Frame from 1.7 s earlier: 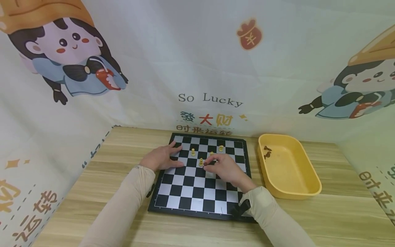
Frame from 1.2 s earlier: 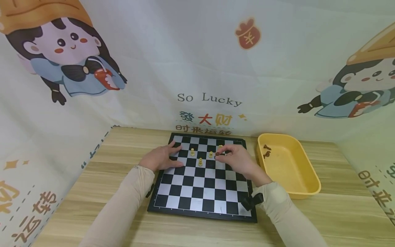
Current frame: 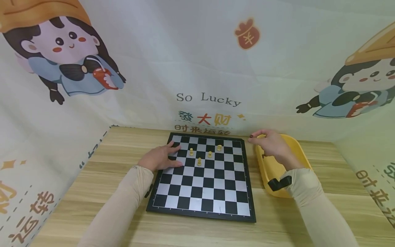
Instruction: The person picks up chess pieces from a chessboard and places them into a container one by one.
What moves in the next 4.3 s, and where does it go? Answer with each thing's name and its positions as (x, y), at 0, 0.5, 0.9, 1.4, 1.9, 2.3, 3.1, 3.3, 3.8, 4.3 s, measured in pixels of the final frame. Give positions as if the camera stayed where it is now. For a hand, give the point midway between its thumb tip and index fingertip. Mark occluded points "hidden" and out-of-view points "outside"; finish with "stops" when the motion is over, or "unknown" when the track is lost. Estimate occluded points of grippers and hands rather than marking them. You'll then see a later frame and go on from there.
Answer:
dark brown chess piece: (252, 137) (267, 132) (272, 134) (273, 137) (272, 141) (272, 142) (271, 148) stops
right hand: (241, 138) (255, 134) (260, 135) (261, 137) (260, 141) (260, 142) (260, 139) (259, 134) (245, 132) (229, 134)

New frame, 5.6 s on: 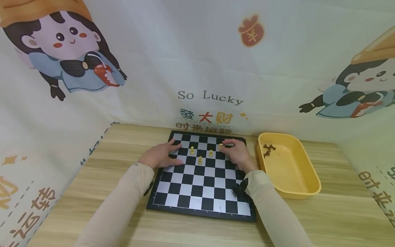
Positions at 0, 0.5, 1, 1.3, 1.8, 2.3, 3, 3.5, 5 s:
pale yellow chess piece: (220, 146) (221, 146) (221, 145) (221, 144) (223, 139) (233, 136) (249, 133) (265, 135) (274, 146)
right hand: (215, 144) (214, 145) (214, 145) (214, 144) (216, 140) (224, 137) (240, 136) (254, 137) (265, 147)

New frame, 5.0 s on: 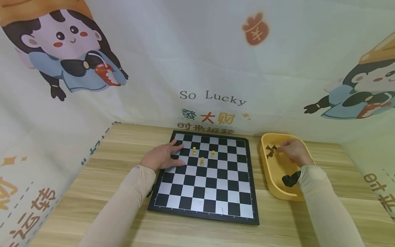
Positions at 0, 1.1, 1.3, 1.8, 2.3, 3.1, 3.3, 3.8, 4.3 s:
right hand: (268, 147) (266, 141) (262, 137) (242, 137) (222, 141) (207, 148) (205, 149) stops

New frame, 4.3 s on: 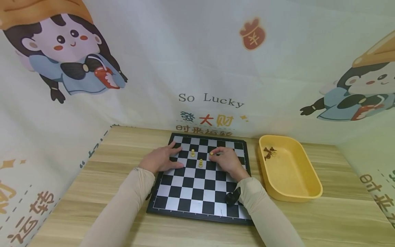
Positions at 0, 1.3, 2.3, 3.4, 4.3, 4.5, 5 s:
pale yellow chess piece: (212, 154) (220, 145) (236, 137) (272, 136) (276, 147) stops
right hand: (204, 153) (212, 146) (228, 139) (260, 137) (266, 145) stops

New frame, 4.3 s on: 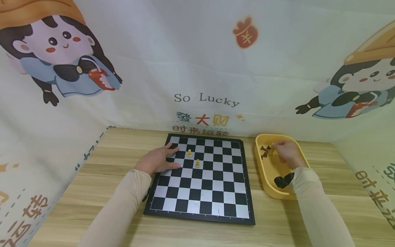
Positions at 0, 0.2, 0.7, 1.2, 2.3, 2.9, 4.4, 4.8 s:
right hand: (262, 144) (261, 145) (261, 146) (263, 146) (249, 137) (220, 140) (192, 162) (193, 162)

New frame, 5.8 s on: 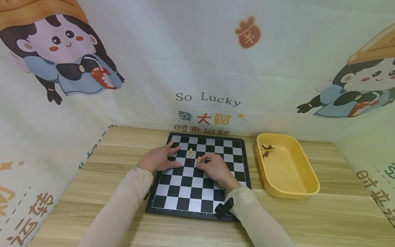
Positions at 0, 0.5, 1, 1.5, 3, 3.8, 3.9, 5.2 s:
pale yellow chess piece: (199, 160) (203, 156) (220, 151) (234, 140) (273, 139) (276, 147) (276, 146) hidden
right hand: (192, 160) (196, 157) (211, 151) (225, 143) (261, 140) (267, 146) (266, 146) (228, 137)

